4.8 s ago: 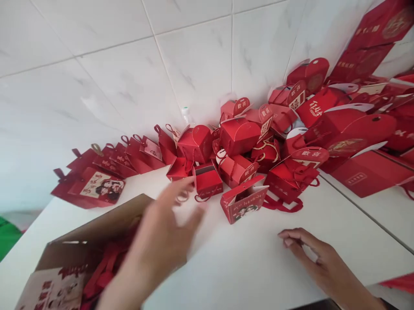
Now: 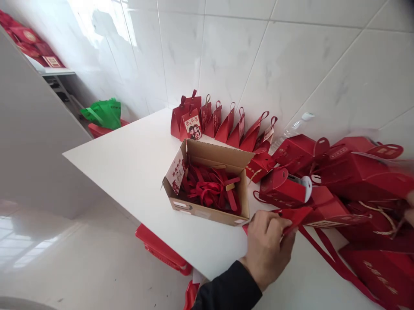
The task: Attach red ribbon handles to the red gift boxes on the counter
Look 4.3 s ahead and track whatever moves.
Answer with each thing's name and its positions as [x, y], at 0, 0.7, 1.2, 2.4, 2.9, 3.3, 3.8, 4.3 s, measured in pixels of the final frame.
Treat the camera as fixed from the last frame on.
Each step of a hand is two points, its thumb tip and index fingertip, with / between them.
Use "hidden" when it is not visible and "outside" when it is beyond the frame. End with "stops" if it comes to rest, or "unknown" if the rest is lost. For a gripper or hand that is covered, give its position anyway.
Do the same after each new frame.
red ribbon handle with gold stud: hidden [326, 245] [345, 277] outside outside outside outside outside
left hand: [293, 227]/[292, 224] outside [358, 306]/[357, 299] outside outside outside outside outside
right hand: [409, 188]/[344, 194] [323, 243]/[317, 251] [351, 279]/[338, 282] outside outside outside outside outside

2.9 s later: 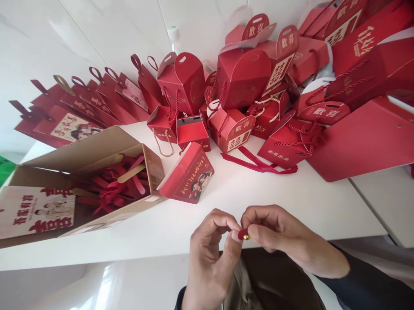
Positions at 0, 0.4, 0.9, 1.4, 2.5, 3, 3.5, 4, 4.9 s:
red ribbon handle with gold stud: [245, 234] [260, 228] [264, 240] [270, 254] [272, 239] [271, 242] [270, 241] [274, 250] [263, 241]
left hand: [239, 227]/[241, 234] [239, 223]/[243, 234] [250, 232]/[253, 242] [253, 250]/[257, 257] [242, 240]/[252, 236] [240, 242]/[252, 236] [238, 243]/[248, 242] [247, 248]/[254, 246] [241, 232]/[246, 242]
right hand: [246, 228]/[247, 241] [248, 241]/[252, 239] [256, 255]/[262, 252] [254, 270]/[261, 275] [259, 238]/[252, 243] [257, 240]/[254, 248] [252, 237]/[251, 243] [259, 260]/[258, 266] [248, 244]/[250, 251]

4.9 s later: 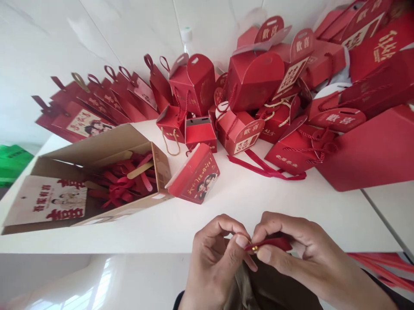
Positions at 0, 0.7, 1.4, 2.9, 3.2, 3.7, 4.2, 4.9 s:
small red gift box with cartoon couple: [195, 176] [217, 192] [231, 196] [235, 200] [244, 195] [247, 202] [238, 203] [241, 202]
red ribbon handle with gold stud: [268, 245] [257, 202] [252, 194] [247, 189] [266, 184] [265, 191] [265, 195] [268, 191]
left hand: [247, 235]/[250, 246] [210, 193]/[180, 171] [220, 193]/[222, 185] [242, 197]/[242, 195] [239, 197]/[242, 197] [248, 209]/[252, 207] [248, 206]/[251, 202] [247, 204]/[248, 198]
right hand: [253, 248]/[254, 255] [253, 196]/[248, 201] [252, 205]/[243, 209] [252, 189]/[250, 193] [288, 174]/[265, 170] [263, 181]/[241, 175] [248, 191]/[239, 194] [249, 190]/[244, 193]

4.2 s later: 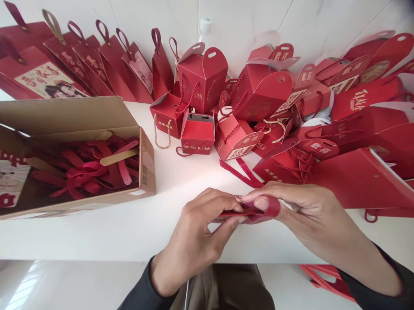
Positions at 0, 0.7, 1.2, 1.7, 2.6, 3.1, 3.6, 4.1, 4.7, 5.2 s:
red ribbon handle with gold stud: [267, 208] [268, 204] [265, 200] [266, 202] [267, 213] [268, 218] [269, 222] [268, 223] [268, 222] [268, 218]
left hand: [243, 216]/[247, 213] [242, 214]/[245, 208] [241, 213]/[245, 202] [241, 217]/[247, 205] [241, 215]/[245, 206] [243, 216]/[247, 206] stops
right hand: [252, 202]/[242, 203] [252, 201]/[243, 202] [250, 194]/[241, 195] [251, 198]/[248, 202] [252, 215]/[249, 205] [252, 213]/[251, 208] [252, 215]/[252, 211] [254, 215]/[253, 213] [249, 217]/[251, 210] [248, 218]/[250, 210]

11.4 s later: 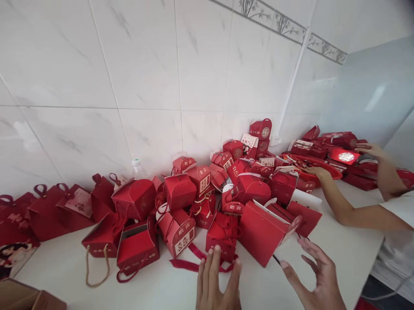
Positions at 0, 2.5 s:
left hand: [224, 278]/[235, 257] outside

